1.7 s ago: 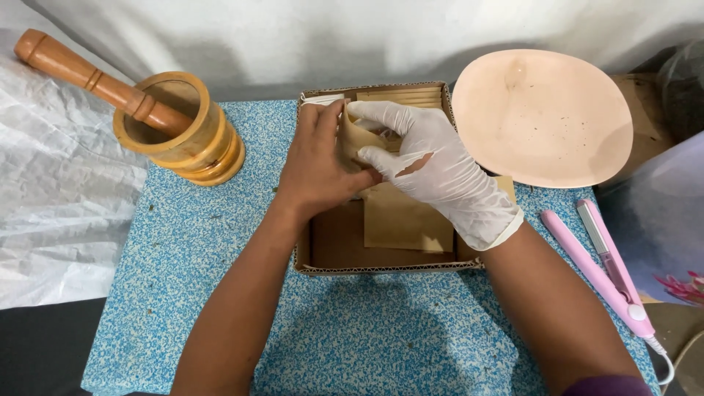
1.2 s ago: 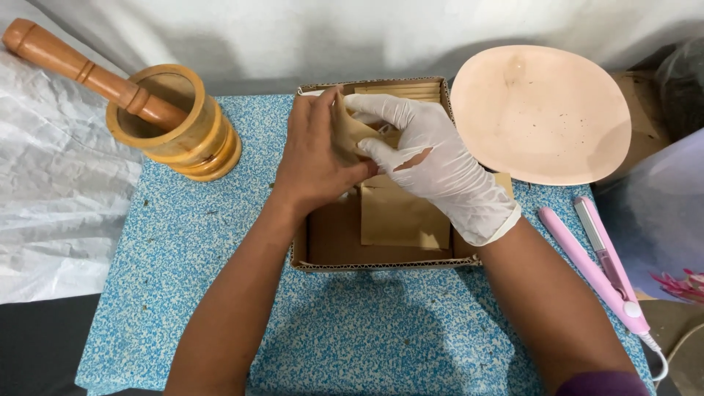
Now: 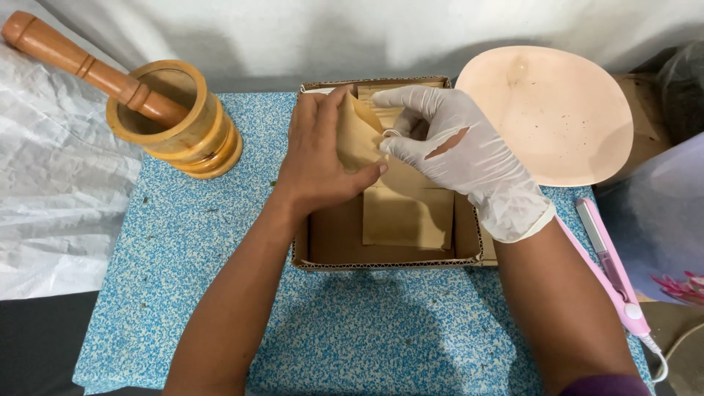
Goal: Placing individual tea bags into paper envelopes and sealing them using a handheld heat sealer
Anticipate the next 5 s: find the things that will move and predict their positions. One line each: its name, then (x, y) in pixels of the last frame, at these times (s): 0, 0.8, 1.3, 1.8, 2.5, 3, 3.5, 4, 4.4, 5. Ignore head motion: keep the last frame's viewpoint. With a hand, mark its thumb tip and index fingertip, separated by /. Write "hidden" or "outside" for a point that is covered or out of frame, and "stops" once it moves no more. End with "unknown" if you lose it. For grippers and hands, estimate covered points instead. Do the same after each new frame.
brown paper envelope: (359, 136) (367, 150) (359, 142) (360, 141) (358, 139) (364, 163) (369, 163) (371, 151) (387, 189) (397, 181)
left hand: (384, 165)/(349, 89) (395, 191)/(365, 104) (391, 175)/(349, 110) (386, 170)/(346, 105) (392, 168)/(343, 99) (363, 156)/(350, 137) (356, 162)/(345, 155) (357, 173)/(341, 99) (371, 221)/(361, 204) (379, 193)/(362, 182)
right hand: (382, 142)/(375, 103) (381, 113)/(391, 57) (380, 148)/(360, 86) (380, 149)/(355, 83) (378, 134)/(374, 78) (383, 130)/(383, 72) (376, 135)/(377, 78) (403, 132)/(397, 88) (418, 172)/(399, 145) (424, 179)/(417, 156)

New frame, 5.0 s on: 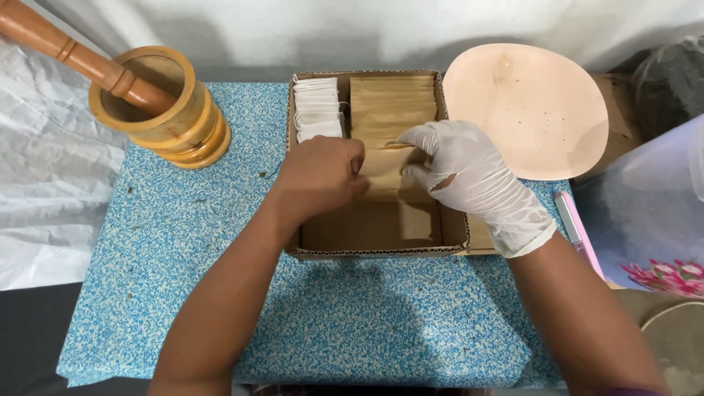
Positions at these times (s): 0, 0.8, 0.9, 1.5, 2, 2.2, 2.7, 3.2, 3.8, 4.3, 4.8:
brown paper envelope: (385, 172) (331, 169) (322, 165) (317, 163) (310, 160) stops
pink handheld heat sealer: (583, 240) (583, 240) (583, 240) (583, 240) (583, 240) (583, 240) (583, 240) (583, 240) outside outside (411, 122)
left hand: (367, 183)/(351, 172) (301, 178)/(296, 159) (294, 171)/(292, 151) (288, 171)/(288, 146) (284, 183)/(269, 142) (314, 172)/(294, 112) (474, 194)/(477, 131) (573, 293)/(591, 208) (558, 291)/(589, 216) (524, 230)/(578, 134) (340, 169)/(316, 83)
right hand: (412, 169)/(405, 147) (340, 169)/(326, 138) (332, 160)/(315, 128) (337, 136)/(323, 116) (349, 136)/(334, 108) (358, 139)/(348, 105) (482, 179)/(480, 135) (571, 255)/(596, 210) (570, 248)/(591, 221) (547, 185)/(579, 138) (412, 140)/(398, 77)

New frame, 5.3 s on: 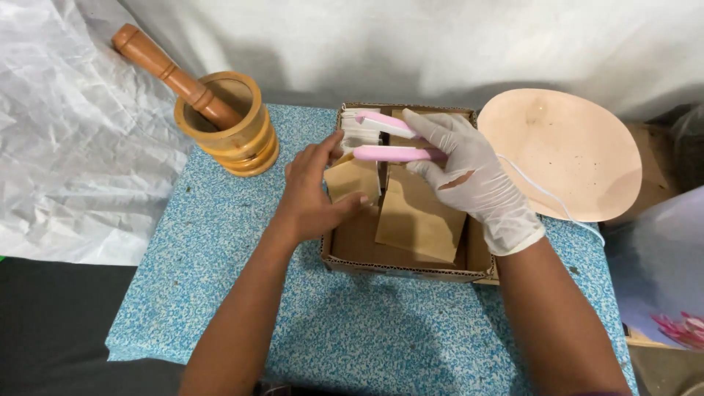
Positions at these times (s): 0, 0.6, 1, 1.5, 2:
brown paper envelope: (353, 181) (353, 185) (362, 187) (363, 189) (386, 185)
pink handheld heat sealer: (412, 141) (413, 150) (423, 151) (421, 153) (433, 152)
left hand: (365, 203)/(339, 135) (365, 200)/(344, 154) (367, 189)/(353, 157) (362, 181)/(358, 171) (382, 169)/(366, 136)
right hand: (408, 165)/(407, 114) (406, 171)/(409, 123) (417, 169)/(414, 126) (419, 169)/(416, 129) (431, 170)/(434, 129)

